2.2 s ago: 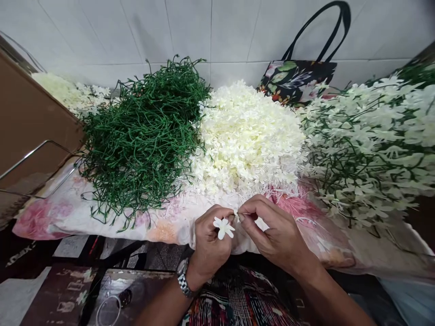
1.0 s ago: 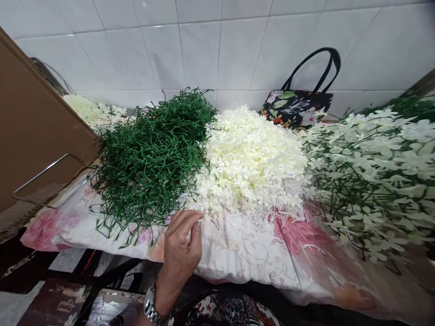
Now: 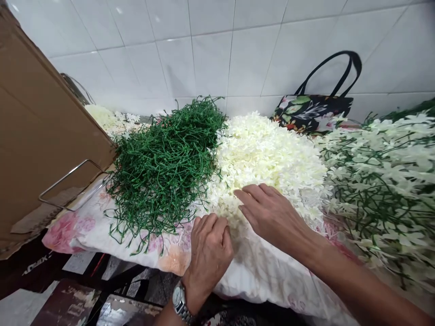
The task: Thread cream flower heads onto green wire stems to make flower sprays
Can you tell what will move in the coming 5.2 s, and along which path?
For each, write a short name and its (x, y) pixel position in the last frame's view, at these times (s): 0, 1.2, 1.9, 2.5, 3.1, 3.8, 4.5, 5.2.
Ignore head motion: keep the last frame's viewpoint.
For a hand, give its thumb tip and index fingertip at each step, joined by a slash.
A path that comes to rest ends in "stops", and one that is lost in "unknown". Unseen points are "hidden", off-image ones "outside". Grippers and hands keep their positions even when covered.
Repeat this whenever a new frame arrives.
green wire stem: hidden hidden (195, 215) (213, 239) (204, 237) (206, 227) (201, 227) (201, 228)
left hand: (219, 226)/(228, 235) (192, 233)/(205, 228) (181, 231)/(193, 233) (210, 268)/(222, 274) (216, 238)/(219, 212) (205, 234)/(204, 204) (199, 230)/(196, 202) (175, 192)/(169, 166)
right hand: (244, 203)/(237, 200) (238, 188)/(242, 188) (207, 210)/(208, 219) (234, 257)/(228, 261) (219, 245)/(215, 257) (212, 237)/(210, 248) (206, 222)/(208, 232) (206, 228)/(210, 233)

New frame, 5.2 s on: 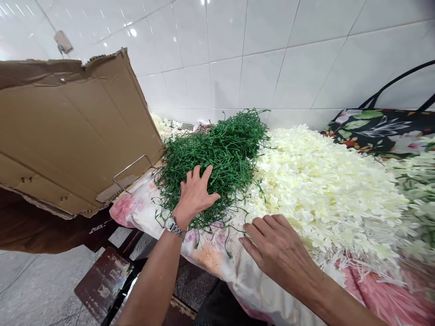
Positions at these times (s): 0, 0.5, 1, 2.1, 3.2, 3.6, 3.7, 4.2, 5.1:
green wire stem: (239, 230) (253, 237) (266, 244) (311, 238) (288, 267) (282, 267) (293, 280) (293, 271) (281, 259)
cream flower head: hidden hidden hidden hidden hidden hidden hidden (299, 266) (310, 279)
left hand: (215, 191)/(212, 167) (216, 215)/(224, 206) (240, 245)/(240, 225) (222, 249)/(238, 227) (308, 281)/(315, 284) (284, 267)/(295, 273) (287, 271)/(298, 279) (289, 266)/(295, 278) (310, 279)/(296, 276)
right hand: (246, 231)/(248, 237) (266, 238)/(269, 249) (283, 242)/(283, 250) (328, 242)/(327, 256) (307, 292)/(302, 304) (355, 278)/(337, 282) (357, 278)/(338, 282) (347, 275)/(344, 286) (365, 304)/(368, 316)

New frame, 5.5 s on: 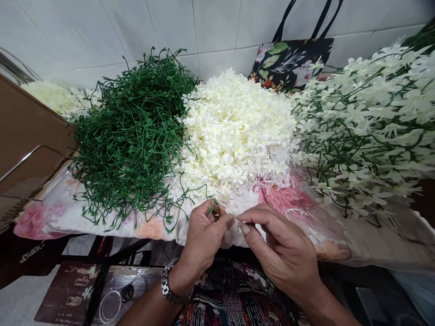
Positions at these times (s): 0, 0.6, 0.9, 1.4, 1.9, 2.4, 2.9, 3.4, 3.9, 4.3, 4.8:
green wire stem: (212, 210) (214, 211) (213, 213) (207, 214) (213, 224) (222, 237) (227, 241) (227, 239) (221, 235) (227, 237) (232, 239)
cream flower head: (232, 222) (235, 218) (236, 219) (232, 223) (235, 224) (242, 228) (242, 227) (236, 224) (238, 222) (242, 225) (241, 224)
left hand: (232, 217)/(223, 221) (242, 218)/(225, 221) (237, 218)/(230, 222) (235, 220)/(226, 219) (227, 218)/(236, 224) (228, 230)/(243, 232) (231, 227)/(241, 242) (227, 224)/(231, 241) (226, 223)/(229, 239) (230, 224)/(237, 238) (230, 226)/(233, 243)
right hand: (245, 225)/(238, 222) (245, 216)/(242, 220) (244, 217)/(241, 221) (237, 229)/(234, 213) (239, 224)/(240, 228) (247, 225)/(246, 232) (244, 224)/(242, 231) (239, 222)/(237, 229) (245, 229)/(241, 213) (248, 222)/(243, 230) (247, 223)/(244, 229)

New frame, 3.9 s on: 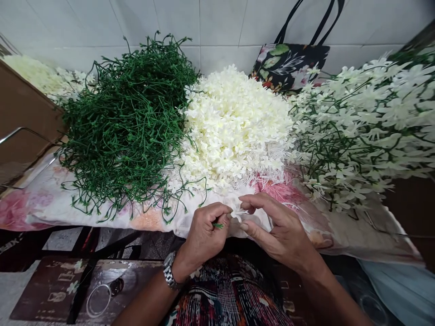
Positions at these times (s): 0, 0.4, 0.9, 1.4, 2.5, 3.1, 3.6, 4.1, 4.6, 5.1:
green wire stem: (221, 225) (226, 226) (231, 228) (232, 229) hidden (216, 211) (221, 205) (220, 205) (225, 200) (212, 214)
cream flower head: (237, 212) (241, 215) (239, 215) (238, 214) hidden (230, 239) (223, 237) (221, 236) (218, 245) (215, 257)
cream flower head: hidden hidden hidden hidden hidden hidden hidden hidden (222, 180) (232, 201)
left hand: (226, 213)/(228, 228) (229, 215)/(235, 228) (229, 217)/(231, 232) (227, 218)/(231, 233) (223, 228)/(233, 231) (211, 202)/(220, 211) (214, 192)/(223, 199) (217, 191)/(225, 189) (215, 194)/(224, 195) (224, 202)/(224, 208)
right hand: (244, 218)/(241, 203) (247, 213)/(242, 219) (246, 214)/(243, 219) (243, 214)/(241, 219) (236, 225)/(228, 229) (254, 187)/(247, 191) (253, 187)/(248, 196) (247, 200)/(244, 207) (251, 200)/(247, 208) (251, 206)/(246, 211)

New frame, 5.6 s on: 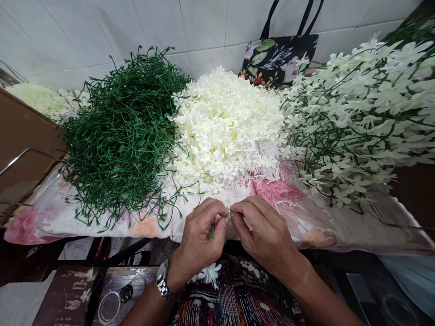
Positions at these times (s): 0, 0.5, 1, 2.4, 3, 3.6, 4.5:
green wire stem: (211, 231) (196, 222) (213, 216) (214, 214) (214, 213) (210, 216) (202, 225)
cream flower head: (210, 273) (201, 266) (208, 273) (210, 267) (200, 268) (204, 271) (200, 270)
cream flower head: (228, 212) (225, 210) (236, 212) (224, 208) (225, 210) (227, 204) (216, 213)
left hand: (222, 216)/(227, 221) (221, 210)/(221, 213) (218, 215)/(228, 216) (216, 210)/(222, 219) (215, 209)/(220, 214) (228, 212)/(230, 211) (208, 215)/(218, 218)
right hand: (239, 210)/(233, 219) (230, 218)/(227, 206) (239, 213)/(240, 219) (227, 209)/(224, 214) (227, 211)/(224, 206) (232, 202)/(229, 200) (226, 212)/(218, 214)

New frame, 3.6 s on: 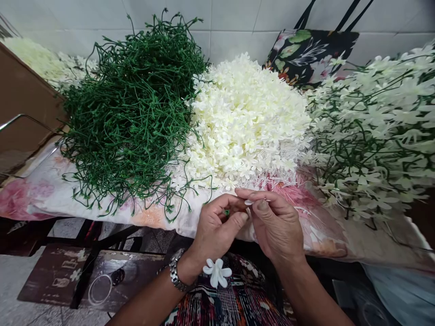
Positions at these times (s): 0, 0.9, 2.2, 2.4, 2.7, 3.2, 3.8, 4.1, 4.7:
green wire stem: (226, 214) (216, 222) (228, 214) (233, 216) (231, 216) (229, 218) (228, 219) (226, 220) (226, 215)
cream flower head: (217, 272) (214, 270) (210, 276) (215, 274) (216, 272) (213, 269) (215, 267) (217, 264) (223, 256)
cream flower head: (248, 204) (234, 212) (242, 217) (240, 218) (238, 218) (237, 217) (235, 219) (234, 218) (231, 213)
left hand: (247, 212)/(247, 211) (224, 213)/(235, 216) (224, 214)/(238, 208) (222, 217)/(238, 209) (222, 218)/(236, 212) (223, 218)/(233, 223) (224, 217)/(233, 223) (223, 216)/(232, 222) (221, 213)/(228, 223)
right hand: (255, 202)/(251, 200) (245, 212)/(236, 213) (255, 218)/(250, 221) (252, 218)/(246, 224) (250, 219)/(244, 223) (247, 219)/(242, 224) (244, 218)/(239, 224) (240, 218)/(236, 222) (237, 214)/(232, 217)

